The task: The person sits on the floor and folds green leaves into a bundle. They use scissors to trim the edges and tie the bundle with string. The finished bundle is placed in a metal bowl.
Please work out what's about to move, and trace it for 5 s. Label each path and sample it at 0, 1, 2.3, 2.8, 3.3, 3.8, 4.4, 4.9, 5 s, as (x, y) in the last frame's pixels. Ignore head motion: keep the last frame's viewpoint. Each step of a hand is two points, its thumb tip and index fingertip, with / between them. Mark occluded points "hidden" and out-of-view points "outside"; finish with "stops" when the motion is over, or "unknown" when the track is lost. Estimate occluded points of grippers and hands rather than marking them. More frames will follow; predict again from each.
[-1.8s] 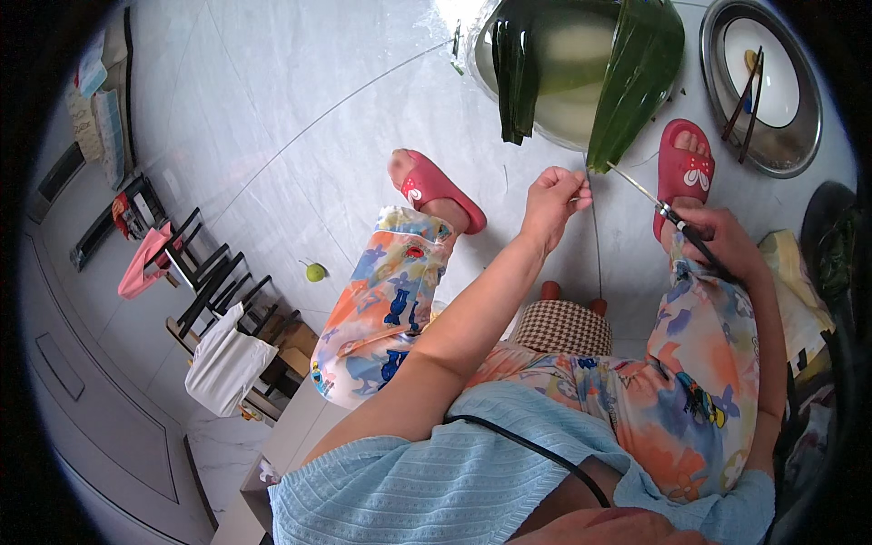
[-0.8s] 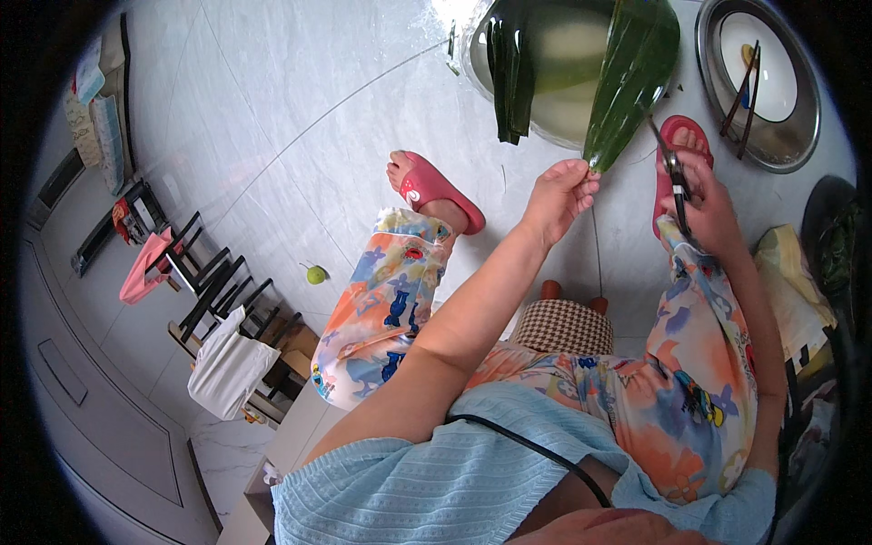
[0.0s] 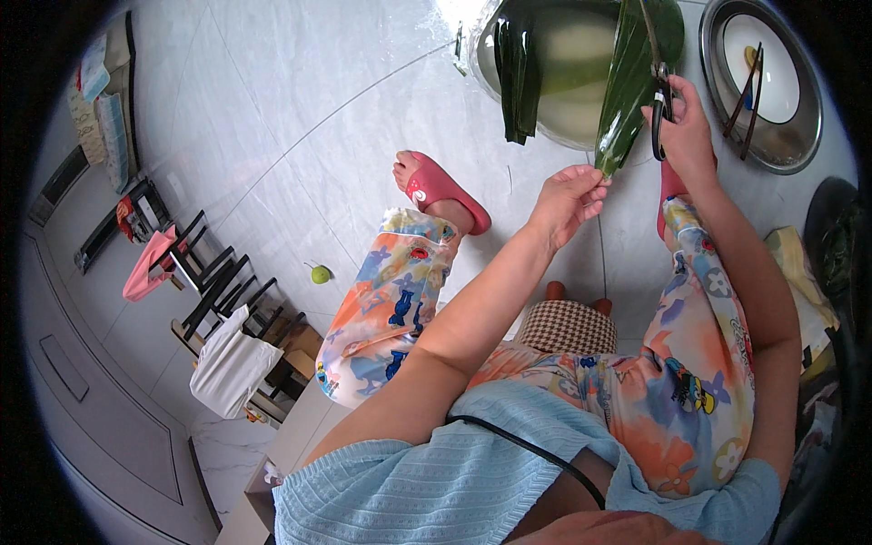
black-handled scissors: (661, 82) (681, 182) (655, 207) (653, 207) (645, 209) (648, 205) stops
right hand: (643, 107)/(661, 79) (686, 216)/(690, 175) (673, 242)/(662, 218) (671, 240)/(662, 219) (663, 239)/(653, 223) stops

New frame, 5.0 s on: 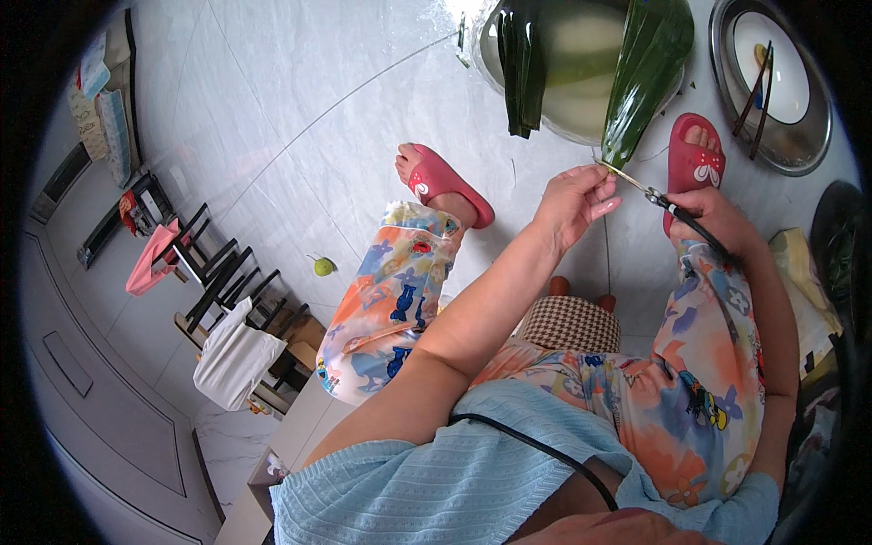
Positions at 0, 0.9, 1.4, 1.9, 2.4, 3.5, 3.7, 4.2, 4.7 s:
black-handled scissors: (657, 199) (652, 198) (644, 194) (646, 195) (677, 201) hidden hidden hidden hidden
large bundle of green leaves: (650, 68) (653, 71) (654, 72) (654, 72) (663, 52) (663, 52) (663, 52) (663, 52) (671, 32)
left hand: (599, 170)/(605, 171) (605, 175)/(611, 177) (605, 177)/(611, 178) (602, 176)/(605, 177) (588, 167)/(584, 166) unknown
right hand: (674, 231)/(662, 219) (668, 231)/(654, 211) (657, 220)/(659, 215) (660, 227)/(659, 222) (690, 246)/(677, 201) (717, 251)/(725, 238) (715, 250)/(723, 237) (719, 251)/(726, 238) (672, 131)/(670, 112)

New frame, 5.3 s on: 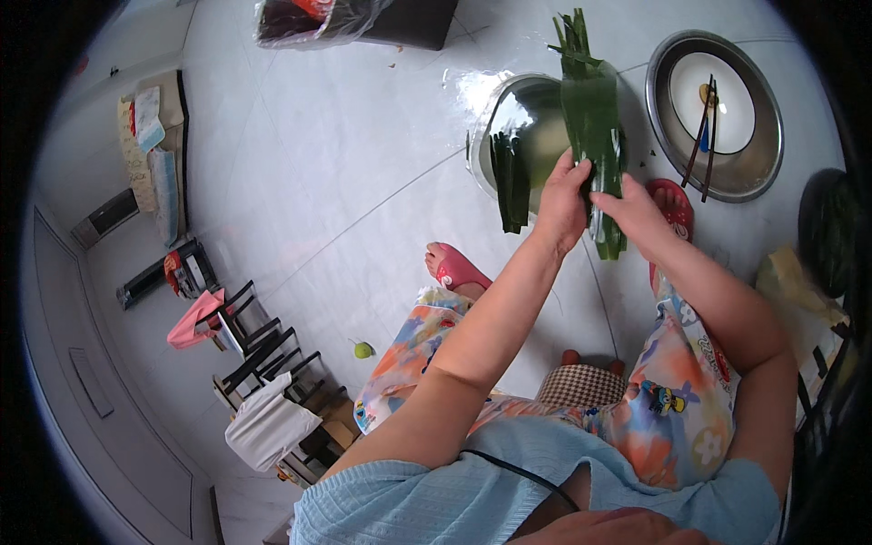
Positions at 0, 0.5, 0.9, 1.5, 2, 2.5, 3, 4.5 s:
large bundle of green leaves: (593, 129) (601, 116) (600, 120) (593, 119) (589, 122) (576, 130) (568, 151) (553, 186)
small stack of dark green leaves: (511, 174) (511, 174) (508, 156) (516, 144) (524, 170) (513, 182) (555, 165) hidden
left hand: (585, 159)/(592, 142) (566, 189)/(570, 170) (522, 194)/(491, 172) (518, 190)/(498, 164) (530, 214)/(539, 196) (540, 241)/(526, 210) (580, 260)/(541, 214) (540, 129)/(556, 134)
right hand: (595, 190)/(595, 180) (617, 177)/(613, 165) (614, 183)/(605, 170) (606, 193)/(601, 175) (600, 195)/(596, 172) (579, 217)/(579, 201) (565, 224)/(560, 207) (566, 277)/(560, 267)

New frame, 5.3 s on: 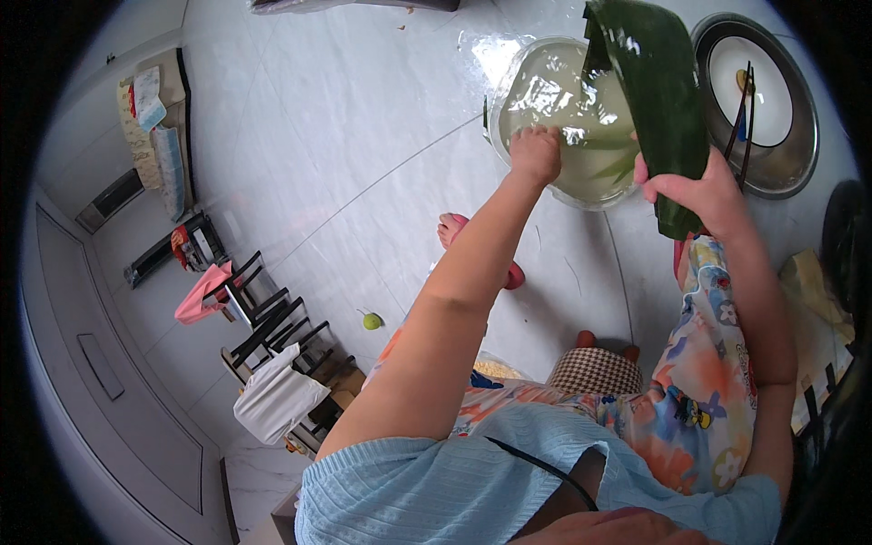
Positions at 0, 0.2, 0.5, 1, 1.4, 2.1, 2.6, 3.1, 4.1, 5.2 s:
large bundle of green leaves: (665, 95) (670, 96) (672, 104) (647, 120) (637, 123) (635, 123) (633, 122) (632, 122) (616, 141) (607, 150)
light green leaf: (591, 139) (589, 135) (556, 128) (565, 137) (576, 144) (579, 151) (577, 163) (532, 155) (602, 134) (634, 147)
left hand: (551, 151)/(552, 137) (554, 150)/(552, 141) (536, 145)/(534, 137) (559, 166)/(574, 168) (580, 178)/(587, 177) (582, 180)/(593, 180) (579, 186)/(587, 181) (534, 165)/(536, 163) (597, 162)/(593, 149) (542, 79)/(545, 45)
right hand: (654, 187)/(636, 143) (660, 179)/(641, 136) (661, 175)/(644, 137) (637, 185)/(625, 170) (625, 190)/(612, 177) (625, 189)/(611, 182) (623, 186)/(614, 186) (618, 189)/(611, 190) (607, 209)/(590, 190) (632, 251)/(582, 217)

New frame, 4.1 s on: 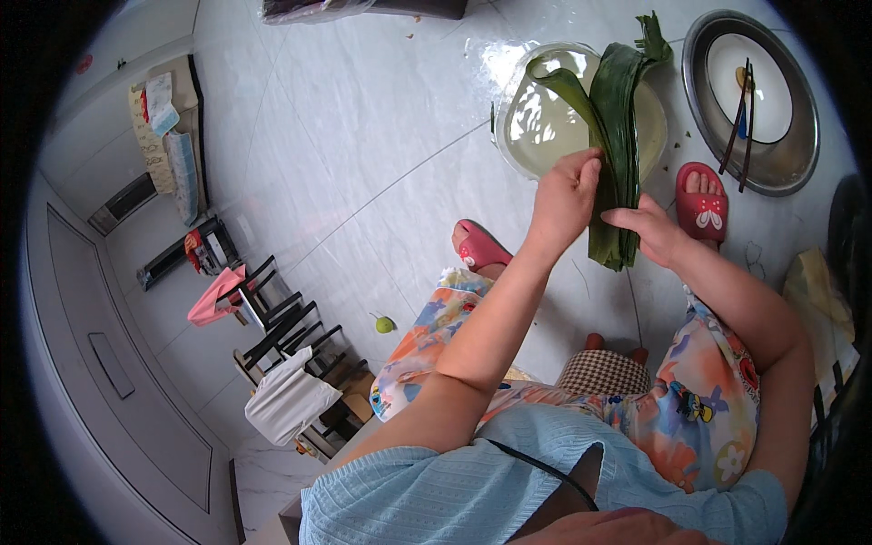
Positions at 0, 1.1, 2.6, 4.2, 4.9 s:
large bundle of green leaves: (616, 143) (604, 152) (562, 150) (551, 151) (550, 156)
left hand: (597, 165)/(594, 152) (540, 85)/(542, 52) (519, 126)/(564, 126) (526, 129)/(545, 116) (538, 141)/(541, 122)
right hand: (609, 210)/(593, 193) (631, 250)/(583, 219) (580, 191)/(552, 176) (605, 128)/(573, 140) (567, 193)/(577, 160)

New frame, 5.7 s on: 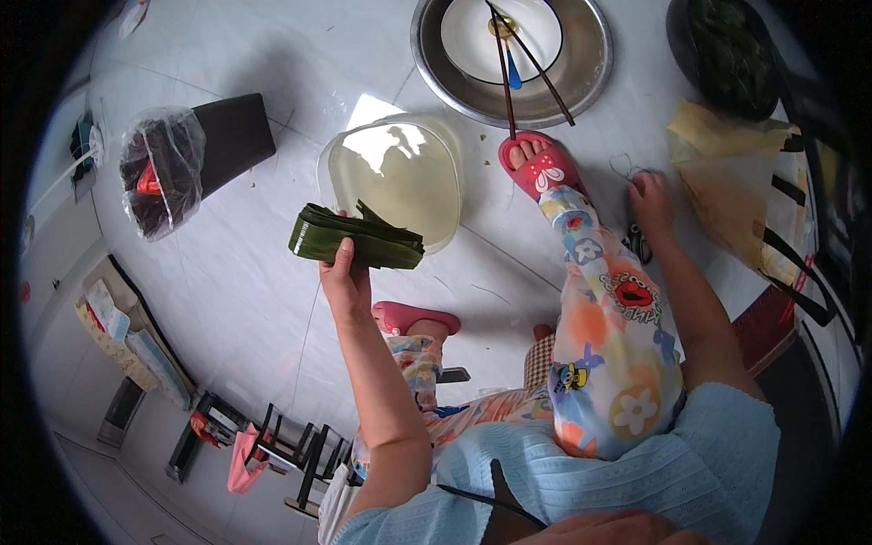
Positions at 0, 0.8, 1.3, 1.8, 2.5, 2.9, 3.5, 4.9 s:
large bundle of green leaves: (357, 238) (278, 307) (274, 373) (271, 402) (248, 373) (255, 381) (252, 391) (309, 379)
thin string: (625, 166) (695, 231) (297, 456) (293, 515) (305, 473) (285, 463) (271, 444) hidden
left hand: (346, 240)/(335, 219) (276, 316)/(258, 286) (267, 396)/(236, 336) (255, 429)/(217, 366) (229, 387)/(205, 351) (239, 396)/(215, 357) (237, 412)/(209, 361) (316, 397)/(279, 347)
right hand: (632, 186)/(637, 183) (627, 19)/(612, 21) (242, 272)/(217, 234) (219, 325)/(215, 310) (460, 271)/(465, 264) (437, 188)/(440, 190) (340, 201)/(341, 190) unknown

